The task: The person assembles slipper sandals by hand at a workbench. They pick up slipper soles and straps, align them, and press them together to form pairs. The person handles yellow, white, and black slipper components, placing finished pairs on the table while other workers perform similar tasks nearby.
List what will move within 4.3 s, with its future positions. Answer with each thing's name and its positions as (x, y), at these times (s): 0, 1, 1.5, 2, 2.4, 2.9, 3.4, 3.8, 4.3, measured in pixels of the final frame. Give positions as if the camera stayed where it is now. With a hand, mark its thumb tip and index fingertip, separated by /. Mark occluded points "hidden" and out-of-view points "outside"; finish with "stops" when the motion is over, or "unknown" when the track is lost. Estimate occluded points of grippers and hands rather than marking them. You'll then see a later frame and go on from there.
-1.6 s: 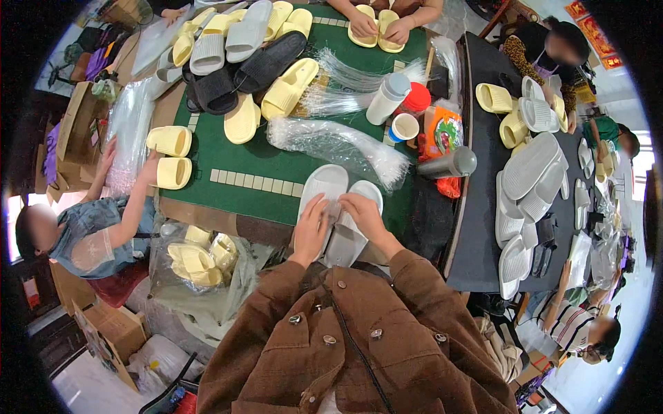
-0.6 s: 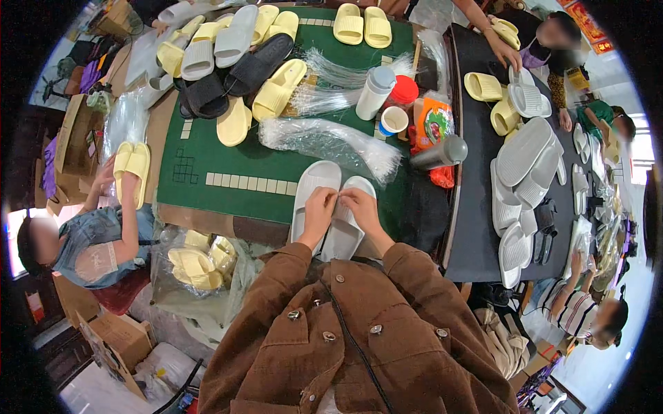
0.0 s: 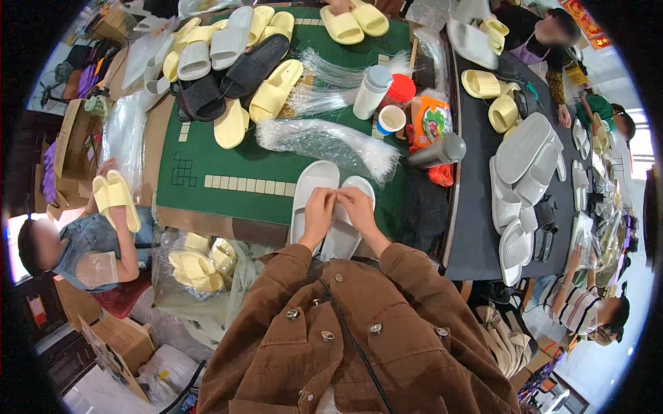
pair of light grey slippers: (330, 211) (455, 213) (273, 196) (253, 201) (260, 203) (242, 205) (191, 193) (159, 184) (159, 184)
pair of light grey slippers: (516, 246) (516, 246) (514, 242) (478, 266) (486, 267) (481, 273) (473, 252) (366, 191) (328, 206)
left hand: (334, 196)/(333, 194) (334, 218)/(348, 199) (227, 203)/(237, 175) (219, 201)/(225, 176) (232, 206)/(231, 182) (273, 225)/(267, 207) (220, 208)/(213, 195) (261, 206)/(258, 195) (307, 214)/(283, 188)
right hand: (340, 197)/(338, 191) (472, 228)/(469, 228) (515, 249)/(513, 253) (480, 276)/(478, 274) (491, 266)/(496, 273) (494, 275)/(491, 269) (486, 263)/(486, 248) (374, 197)/(379, 190) (363, 206)/(371, 194)

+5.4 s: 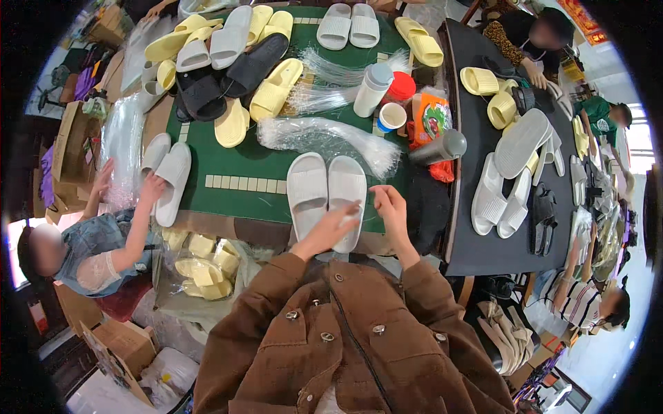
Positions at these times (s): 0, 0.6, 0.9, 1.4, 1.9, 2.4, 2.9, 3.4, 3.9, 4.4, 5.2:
thin clear plastic tie: (369, 191) (359, 216) (351, 210) (337, 230) (318, 236) (330, 239) (326, 223) hidden hidden hidden hidden
left hand: (351, 218)/(354, 205) (354, 213)/(355, 217) (343, 211)/(341, 207) (314, 221)/(324, 219) (295, 227)/(291, 222) (308, 235)/(306, 236) (312, 223)/(304, 211) (339, 218)/(319, 198) (335, 204)/(323, 208) (335, 209)/(325, 211) (336, 210)/(327, 212)
right hand: (378, 190)/(373, 191) (365, 209)/(361, 209) (366, 204)/(363, 207) (356, 222)/(354, 225) (349, 235)/(347, 239) (352, 236)/(351, 238) (347, 217)/(345, 216) (339, 204)/(338, 203) (342, 207)/(337, 207) (353, 165)/(349, 163) (332, 170)/(341, 168)

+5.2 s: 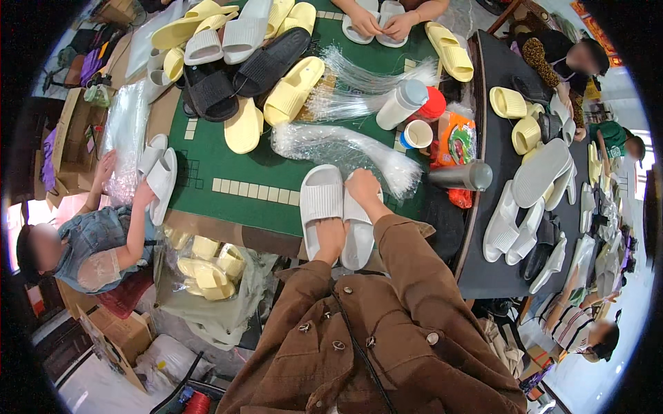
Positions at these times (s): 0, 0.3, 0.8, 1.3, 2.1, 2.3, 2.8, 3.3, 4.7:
pair of light grey slippers: (339, 212) (338, 211) (340, 214) (340, 220) (357, 236) (358, 240) (366, 246) (382, 252) (382, 244)
pair of light grey slippers: (512, 225) (512, 225) (512, 225) (512, 225) (512, 225) (512, 225) (512, 225) (512, 225) (498, 227)
left hand: (348, 223)/(338, 224) (348, 222)/(339, 226) (346, 227)/(338, 230) (344, 231)/(336, 229) (348, 205)/(348, 200) (349, 210)/(349, 207) (349, 211)/(350, 207) (350, 211)/(354, 205) (333, 241)/(328, 231)
right hand: (347, 182)/(357, 180) (350, 177)/(351, 174) (339, 178)/(337, 176) (338, 183)/(337, 184) (357, 201)/(356, 199) (357, 208)/(356, 207) (360, 207)/(358, 204) (363, 202)/(365, 197) (507, 245)/(507, 228)

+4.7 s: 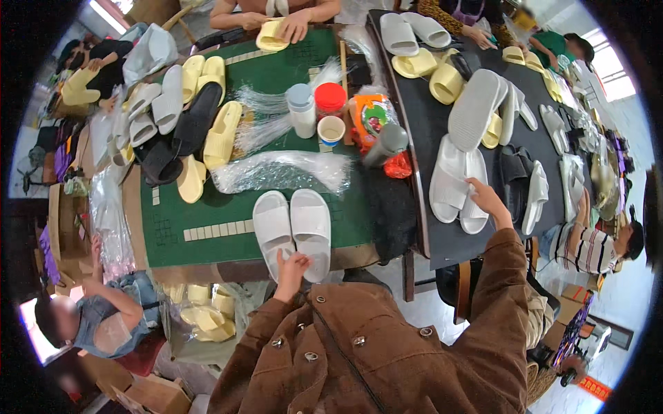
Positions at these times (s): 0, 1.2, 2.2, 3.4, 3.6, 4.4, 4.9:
pair of light grey slippers: (293, 232) (160, 250) (103, 265) stops
pair of light grey slippers: (458, 184) (333, 216) (292, 231) (302, 236) stops
thin clear plastic tie: hidden hidden hidden (341, 177) (340, 183) (312, 231) (305, 241)
left hand: (297, 253)/(293, 245) (203, 246)/(195, 239) (278, 232)/(274, 206) (290, 241)/(283, 219) (290, 238)/(283, 221) (269, 232)/(280, 232) (306, 248)/(306, 247)
right hand: (474, 198)/(469, 181) (357, 225)/(360, 228) (328, 229)/(334, 210) (353, 182)/(348, 176) (354, 184)/(350, 180) (354, 232)/(346, 225) (311, 238)/(302, 240)

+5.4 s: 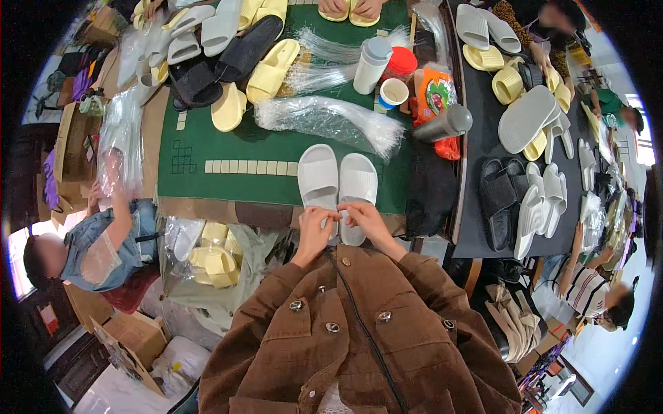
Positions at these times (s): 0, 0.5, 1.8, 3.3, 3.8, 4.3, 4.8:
thin clear plastic tie: (340, 214) (338, 220) hidden hidden hidden (340, 161) (341, 165)
left hand: (330, 218)/(334, 215) (314, 223)/(314, 209) (344, 198)/(334, 198) (344, 199)/(334, 199) (334, 203)/(333, 192) (335, 167)/(336, 160) (337, 170)/(338, 167)
right hand: (349, 207)/(340, 207) (361, 221)/(362, 213) (366, 164)/(365, 165) (337, 157)/(336, 154) (343, 159)/(343, 157) (346, 164)/(343, 162) (349, 167)/(345, 163)

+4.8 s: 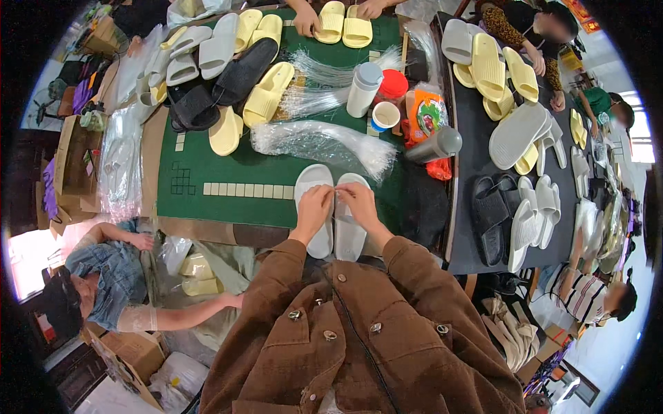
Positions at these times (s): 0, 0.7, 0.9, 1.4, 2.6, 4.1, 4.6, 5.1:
pair of light grey slippers: (333, 210) (332, 211) (332, 211) (334, 211) (218, 201) stops
pair of black slippers: (493, 217) (493, 217) (493, 217) (493, 217) (486, 209) (326, 197) (337, 202) (334, 202)
pair of light grey slippers: (524, 223) (524, 223) (524, 223) (524, 223) (524, 223) (524, 223) (502, 235) (492, 221)
left hand: (331, 193)/(331, 190) (330, 194)/(332, 191) (332, 191)/(332, 189) (322, 193)/(325, 185) (205, 202)/(206, 178) (327, 205)/(315, 172) (325, 208)/(332, 184) (327, 209)/(334, 184)
right hand: (342, 191)/(338, 187) (339, 196)/(333, 187) (340, 191)/(338, 183) (381, 162)/(380, 163) (497, 215)/(500, 218) (408, 220)/(400, 211) (505, 261)/(520, 249) (497, 231)/(502, 226)

